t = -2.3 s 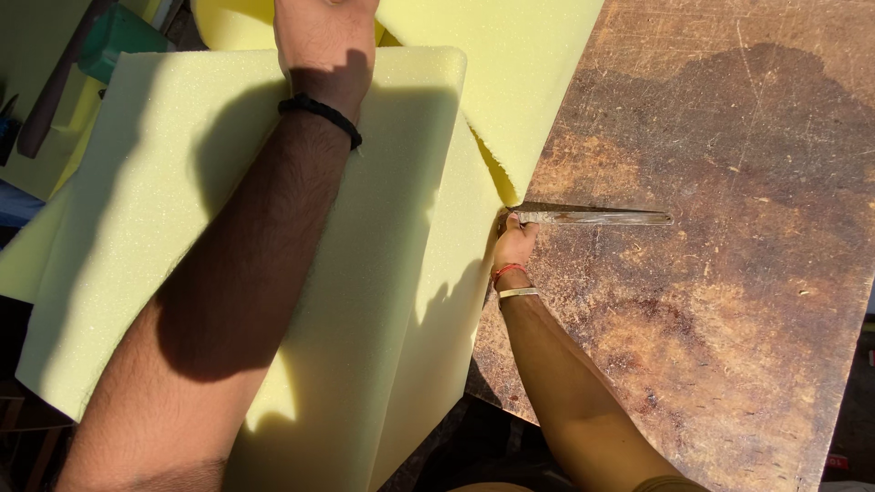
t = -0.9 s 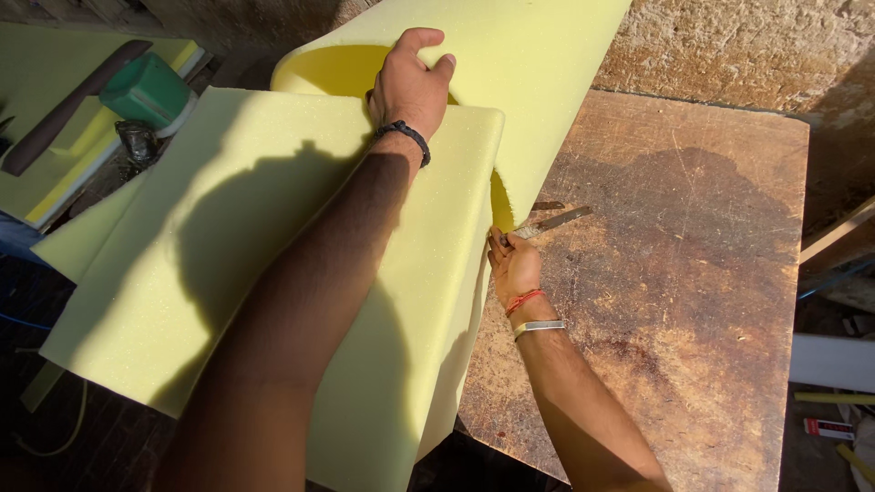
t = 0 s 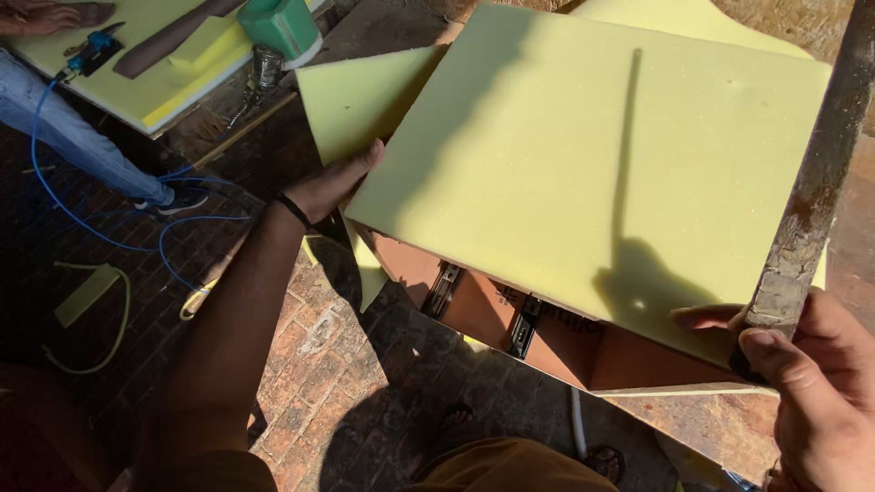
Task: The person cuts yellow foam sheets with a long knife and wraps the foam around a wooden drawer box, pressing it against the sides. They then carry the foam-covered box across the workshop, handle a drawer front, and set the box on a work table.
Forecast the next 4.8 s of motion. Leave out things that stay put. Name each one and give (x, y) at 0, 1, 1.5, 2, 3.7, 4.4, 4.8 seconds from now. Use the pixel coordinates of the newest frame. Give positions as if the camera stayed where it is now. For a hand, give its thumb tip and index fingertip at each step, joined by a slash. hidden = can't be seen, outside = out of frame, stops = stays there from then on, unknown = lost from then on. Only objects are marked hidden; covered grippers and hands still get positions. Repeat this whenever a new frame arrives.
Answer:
foam-covered wooden drawer box: (581, 205) (723, 280) (667, 311) stops
long knife blade: (813, 191) (552, 219) (493, 225) (586, 257) (580, 275) (611, 289) (598, 300)
large cut yellow foam sheet: (369, 109) (369, 109) (445, 152) (483, 119) (457, 92) (502, 146) (498, 147)
left hand: (378, 145)/(401, 150) (545, 427)/(577, 364) (433, 196)/(440, 139) (488, 257)/(527, 238) (428, 19)/outside (489, 285)/(518, 270) (487, 286)/(517, 272)
right hand: (754, 331)/(740, 315) outside (441, 315)/(446, 318) (510, 284)/(519, 288) (512, 303)/(533, 303) (552, 319)/(588, 316) (533, 332)/(565, 330)

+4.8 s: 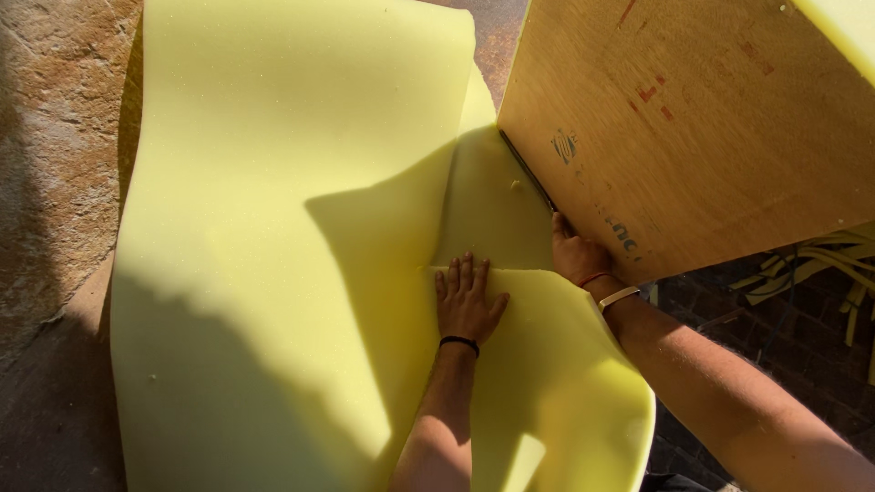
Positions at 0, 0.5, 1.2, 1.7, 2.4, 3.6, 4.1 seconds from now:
long knife blade: (530, 175) (624, 316) (634, 353) (628, 323) (601, 265) (867, 267) outside
large cut yellow foam sheet: (335, 253) (342, 266) (370, 320) (343, 283) (277, 364) (399, 343) (399, 343)
left hand: (505, 295)/(483, 259) (492, 301)/(471, 263) (575, 348)/(529, 308) (506, 270)/(503, 254) (302, 406)/(327, 363) (686, 247)/(681, 229) (839, 206)/(832, 147)
right hand: (562, 246)/(559, 213) (634, 377)/(620, 333) (707, 416)/(690, 371) (701, 401)/(683, 372) (668, 360)/(648, 327) outside outside

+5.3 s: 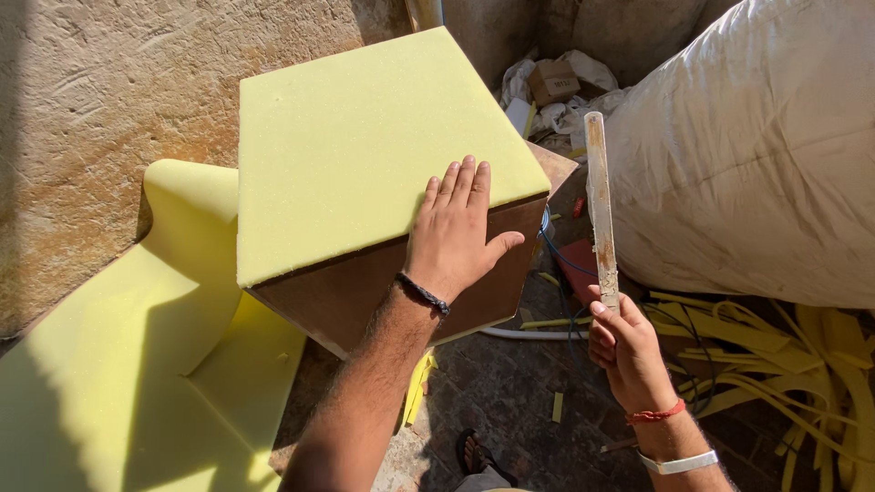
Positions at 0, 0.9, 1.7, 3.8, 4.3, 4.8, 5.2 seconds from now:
foam-covered wooden drawer box: (390, 191) (360, 163) (375, 163) hidden hidden (517, 197) (517, 197)
long knife blade: (600, 212) (438, 46) (445, 114) outside outside outside outside
left hand: (520, 236)/(478, 164) (469, 223)/(463, 181) (443, 228)/(440, 194) unknown
right hand: (599, 307)/(592, 295) (462, 94)/(450, 114) (468, 176)/(471, 195) outside outside (198, 463)/(215, 444) (413, 282)/(405, 276)

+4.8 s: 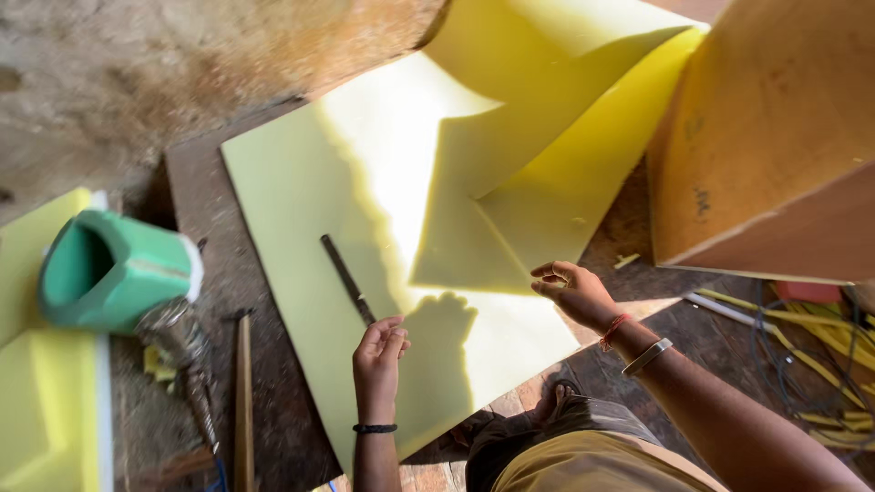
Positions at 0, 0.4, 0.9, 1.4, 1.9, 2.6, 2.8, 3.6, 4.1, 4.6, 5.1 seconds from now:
foam-covered wooden drawer box: (779, 150) (779, 150) outside outside outside outside (874, 146) outside outside outside outside
left hand: (401, 333)/(403, 323) (668, 253)/(655, 217) outside/(840, 120) (806, 207)/(811, 178) (650, 214)/(657, 191) outside outside outside outside/(797, 173) (801, 215)/(723, 153) (713, 193)/(651, 154)
right hand: (537, 287)/(537, 276) outside outside outside outside (871, 325)/outside (749, 340)/(777, 315) outside outside outside/(854, 126) outside/(841, 144)

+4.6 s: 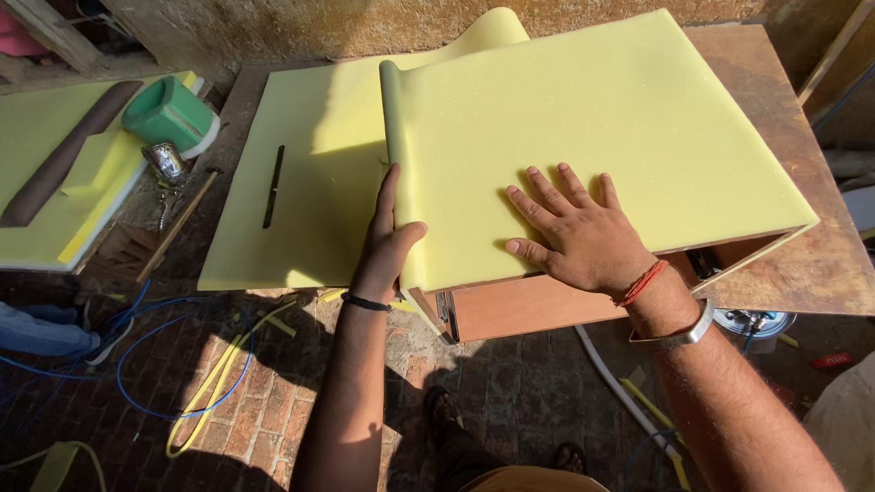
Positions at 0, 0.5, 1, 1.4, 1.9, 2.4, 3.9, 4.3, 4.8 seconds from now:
foam-covered wooden drawer box: (581, 171) (576, 169) (549, 187) (557, 155) (410, 201) outside outside outside outside
left hand: (421, 224)/(397, 164) (405, 196)/(392, 158) (396, 221)/(399, 180) (368, 201)/(396, 187) (203, 347)/(244, 315) outside outside unknown
right hand: (511, 249)/(509, 190) (496, 255)/(489, 197) (647, 156)/(686, 100) (706, 114)/(667, 127) (590, 96)/(561, 118) unknown

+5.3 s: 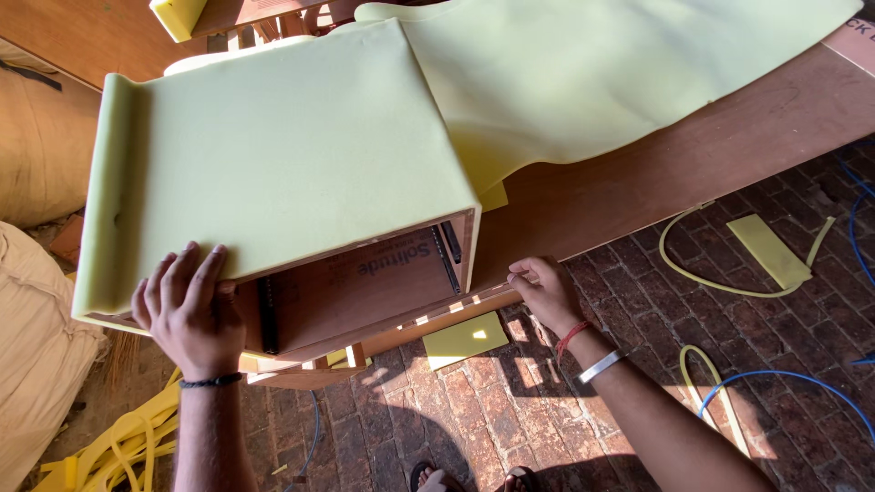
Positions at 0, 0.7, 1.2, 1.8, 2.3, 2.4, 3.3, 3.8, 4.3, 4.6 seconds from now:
foam-covered wooden drawer box: (280, 191) (273, 172) (255, 155) (256, 156) (304, 143) (317, 138) (320, 77) (315, 71) stops
long pale yellow foam sheet: (602, 75) (563, 76) (536, 49) (629, 34) (530, 28) stops
left hand: (212, 270)/(216, 250) (487, 242)/(425, 241) (411, 162)/(382, 165) (436, 124)/(408, 115) (334, 288)/(304, 297) (275, 309)/(236, 324) (251, 187)/(246, 179) (346, 252)/(330, 248) (376, 270)/(379, 264) (425, 248)/(429, 242)
right hand: (509, 277)/(511, 270) (483, 174)/(491, 183) (536, 45)/(543, 46) (745, 76)/(744, 93) (466, 167)/(477, 129) (453, 143)/(459, 120) (416, 72)/(424, 69) (431, 124)/(430, 126) (468, 191)/(459, 198) (519, 187)/(509, 193)

